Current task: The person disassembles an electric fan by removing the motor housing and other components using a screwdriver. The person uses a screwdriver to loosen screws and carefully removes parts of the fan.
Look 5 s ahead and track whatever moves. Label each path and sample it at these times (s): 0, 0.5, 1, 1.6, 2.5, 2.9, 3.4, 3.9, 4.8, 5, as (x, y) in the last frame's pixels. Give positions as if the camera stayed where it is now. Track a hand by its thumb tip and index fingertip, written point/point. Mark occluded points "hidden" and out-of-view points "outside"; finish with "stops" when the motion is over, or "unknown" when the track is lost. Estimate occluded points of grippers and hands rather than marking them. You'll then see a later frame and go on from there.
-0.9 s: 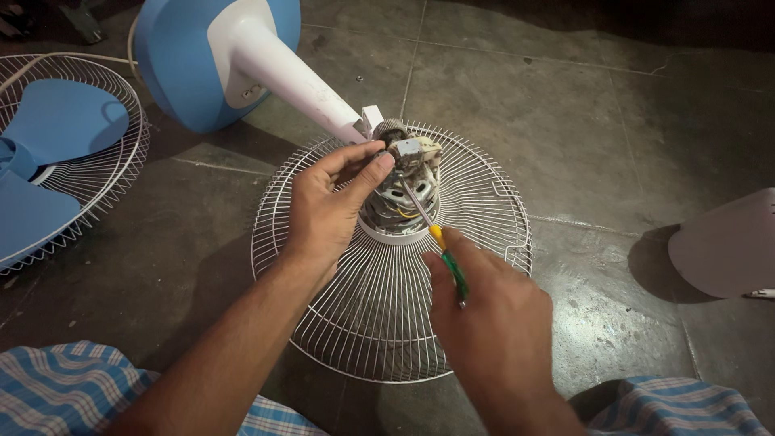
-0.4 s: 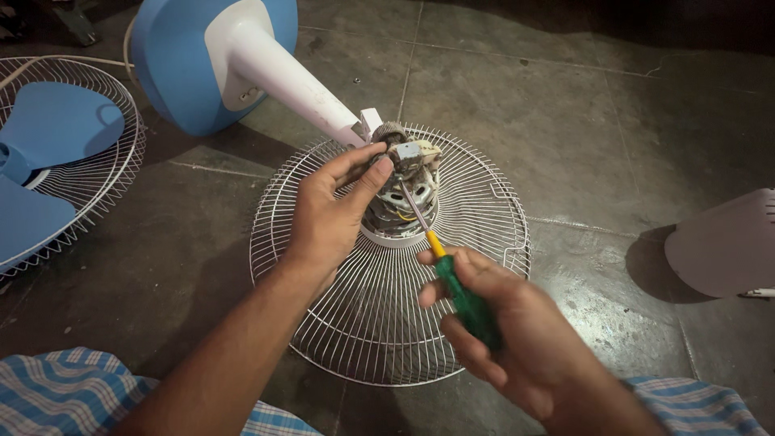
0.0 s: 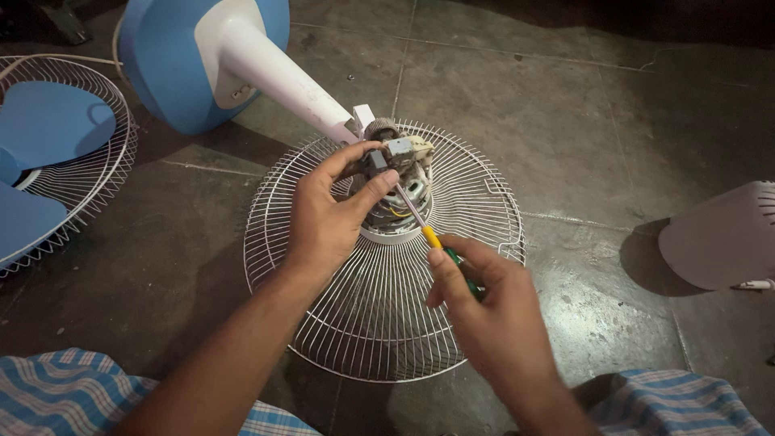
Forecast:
right hand: (430, 257)/(429, 238) (463, 251)/(425, 265) (430, 262)/(429, 239) (456, 255)/(429, 269) (439, 263)/(435, 262) (452, 256)/(419, 264) (440, 268)/(435, 251) (449, 260)/(427, 251) (458, 251)/(426, 276) (434, 252)/(422, 278)

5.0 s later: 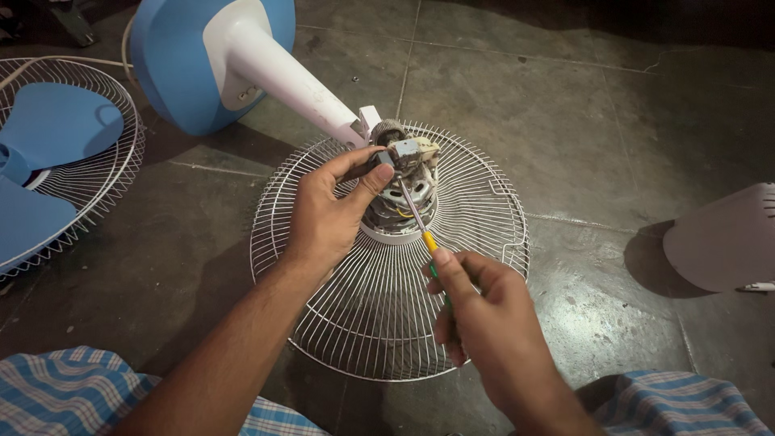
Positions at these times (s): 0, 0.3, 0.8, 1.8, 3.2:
green and yellow screwdriver: (435, 252) (444, 251) (443, 252) (443, 251) (451, 249)
right hand: (437, 254)/(424, 280) (426, 261)/(454, 253) (459, 249)/(428, 269) (441, 268)/(439, 249) (458, 257)/(455, 253)

